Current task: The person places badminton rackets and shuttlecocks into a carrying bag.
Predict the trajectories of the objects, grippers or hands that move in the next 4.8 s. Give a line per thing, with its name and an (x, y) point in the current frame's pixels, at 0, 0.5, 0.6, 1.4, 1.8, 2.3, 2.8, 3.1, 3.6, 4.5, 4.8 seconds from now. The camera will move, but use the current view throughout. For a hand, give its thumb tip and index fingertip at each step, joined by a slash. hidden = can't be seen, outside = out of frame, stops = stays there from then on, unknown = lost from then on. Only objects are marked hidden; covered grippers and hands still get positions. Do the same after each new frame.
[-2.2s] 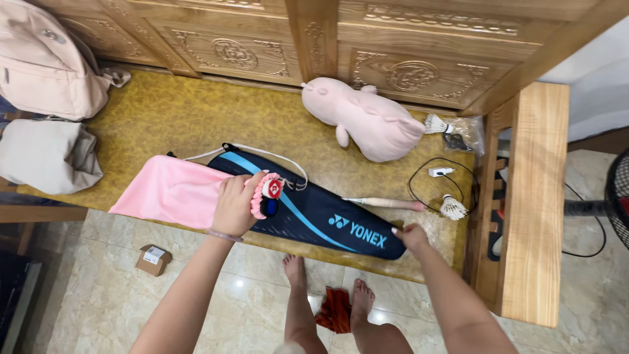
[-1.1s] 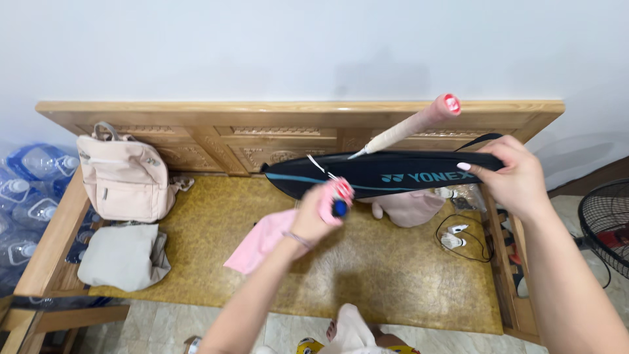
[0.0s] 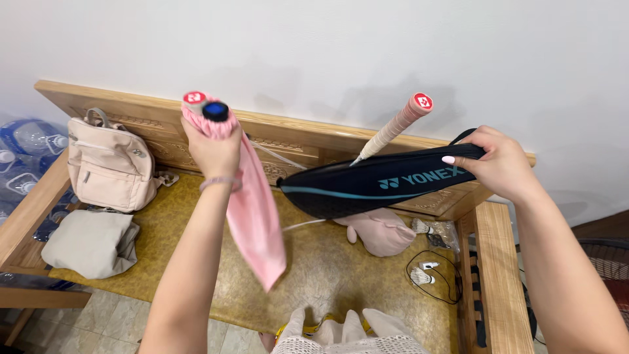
pink drawstring bag with two rackets: (251, 197) (245, 164) (253, 157) (304, 145) stops
black Yonex racket bag: (378, 184) (389, 176) (389, 178) (363, 207) (363, 206) (356, 223) (362, 212) (359, 218) (357, 219) (350, 223) (348, 221)
badminton racket with pale pink grip: (393, 128) (418, 110) (409, 119) (348, 164) (368, 161) (384, 169) (351, 161) (373, 171) (371, 167) (370, 166) (358, 162)
left hand: (238, 119)/(195, 103) (237, 91)/(199, 80) (244, 83)/(200, 70) (346, 157)/(352, 151) (368, 165)/(374, 155) (387, 183)/(377, 165) (355, 160)/(362, 154) (373, 170)/(378, 164) (375, 167)/(368, 137) (367, 179)/(364, 151) (357, 172)/(351, 155)
right hand: (447, 161)/(456, 153) (486, 141)/(496, 135) (477, 143)/(486, 135) (388, 167)/(390, 147) (415, 127)/(419, 113) (405, 129)/(408, 115) (402, 135)/(403, 142) (401, 143)/(404, 142) (380, 171)/(407, 142) (374, 172)/(386, 156) (371, 170)/(398, 146)

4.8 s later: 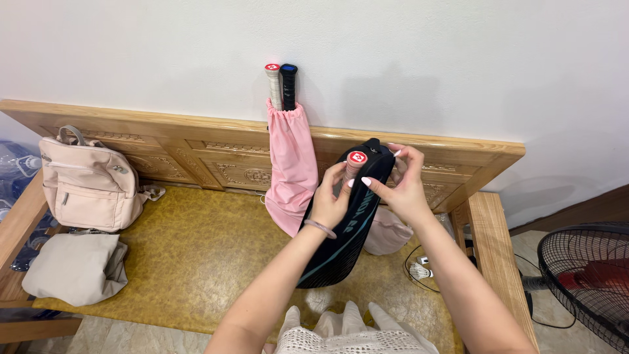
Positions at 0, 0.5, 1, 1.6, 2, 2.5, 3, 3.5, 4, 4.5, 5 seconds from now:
black Yonex racket bag: (346, 234) (343, 234) (349, 234) (355, 243) (351, 242) (348, 241) (341, 233) (343, 224) (395, 168) (377, 193) (298, 229)
badminton racket with pale pink grip: (353, 169) (369, 162) hidden hidden hidden hidden hidden hidden hidden hidden hidden
left hand: (352, 181)/(345, 163) (357, 176)/(363, 168) (378, 182)/(371, 160) (378, 189)/(369, 185) (371, 189)/(364, 181) (381, 182)/(376, 164) (363, 150)/(363, 158) (326, 159)/(324, 164) (208, 184)/(210, 190) (252, 193)/(229, 183) (274, 187)/(268, 170)
right hand: (367, 180)/(395, 153) (356, 183)/(377, 138) (392, 162)/(385, 146) (387, 157)/(388, 144) (383, 169)/(387, 133) (388, 172)/(407, 124) (363, 185)/(372, 168) (380, 169)/(378, 170) (585, 114)/(563, 87) (500, 125)/(485, 115) (302, 136)/(304, 126)

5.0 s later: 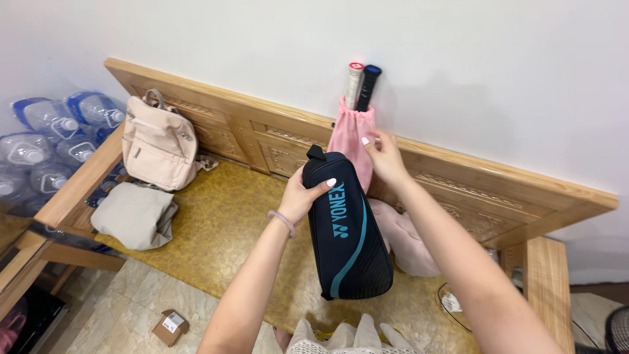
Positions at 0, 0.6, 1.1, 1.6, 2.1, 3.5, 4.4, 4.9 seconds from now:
pink drawstring bag with two rackets: (354, 146) (366, 145) (405, 127) (400, 182) (388, 229) hidden outside outside
black Yonex racket bag: (346, 228) (343, 218) (346, 194) (353, 223) (339, 241) (344, 193) outside outside
left hand: (333, 183)/(329, 166) (326, 173)/(322, 157) (357, 178)/(357, 152) (349, 217)/(355, 188) (338, 215)/(343, 194) (347, 168)/(335, 147) outside outside
right hand: (366, 141)/(369, 131) (378, 121)/(385, 118) (399, 94)/(411, 103) (360, 159)/(345, 129) (382, 119)/(381, 139) (352, 200)/(347, 168) (4, 332)/outside outside

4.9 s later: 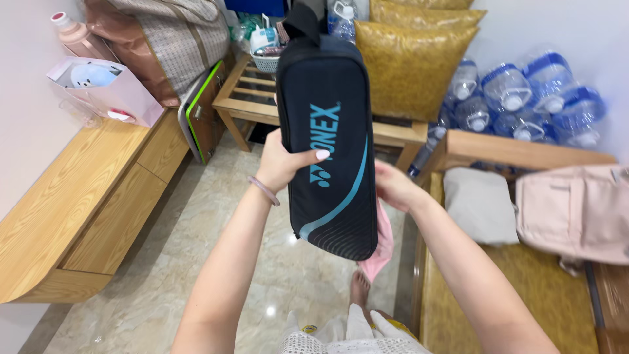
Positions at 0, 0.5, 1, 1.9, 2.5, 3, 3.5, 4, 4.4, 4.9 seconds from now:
pink drawstring bag with two rackets: (381, 236) (380, 107) outside outside outside outside outside outside outside outside
black Yonex racket bag: (329, 157) (327, 78) (266, 31) outside outside outside outside outside outside outside
left hand: (324, 155)/(321, 135) (324, 55)/(314, 45) (250, 2)/outside outside outside outside outside outside outside outside
right hand: (360, 171)/(345, 166) (347, 105)/(342, 98) outside outside outside outside outside outside outside outside

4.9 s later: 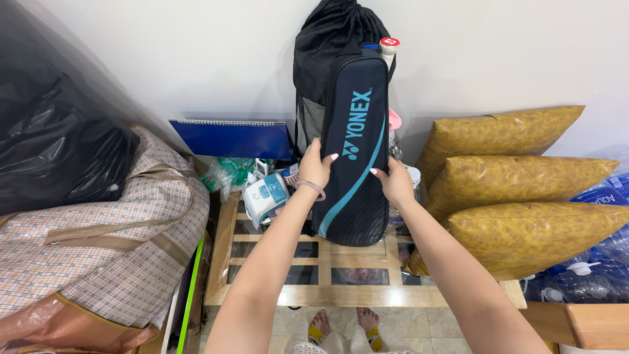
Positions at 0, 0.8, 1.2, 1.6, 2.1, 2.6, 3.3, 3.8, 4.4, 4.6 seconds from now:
black Yonex racket bag: (356, 152) (349, 147) (360, 134) (382, 229) stops
left hand: (336, 157)/(322, 138) (334, 169)/(306, 147) (371, 159)/(346, 132) (474, 240)/(476, 222) outside outside outside outside outside outside
right hand: (372, 171)/(380, 160) (363, 180)/(386, 157) (402, 175)/(431, 156) (528, 253)/(571, 250) outside outside outside outside outside outside

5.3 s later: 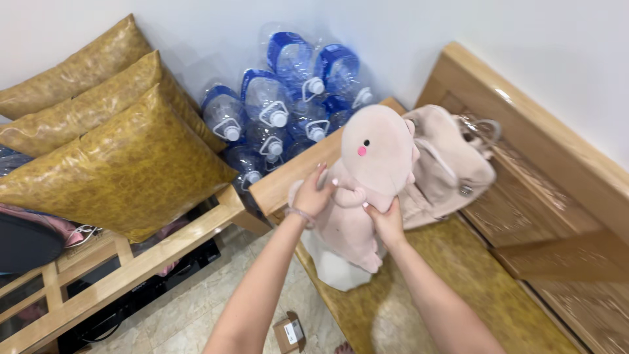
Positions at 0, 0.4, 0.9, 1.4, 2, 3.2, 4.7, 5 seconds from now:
pink plush dinosaur: (359, 187) (357, 180) (358, 173) (410, 236) stops
left hand: (335, 185)/(324, 165) (342, 220)/(324, 188) (351, 223)/(348, 197) (476, 302)/(478, 282) outside outside outside outside
right hand: (365, 206)/(381, 190) (374, 192)/(390, 186) (402, 221)/(414, 215) outside/(574, 349) outside outside outside outside

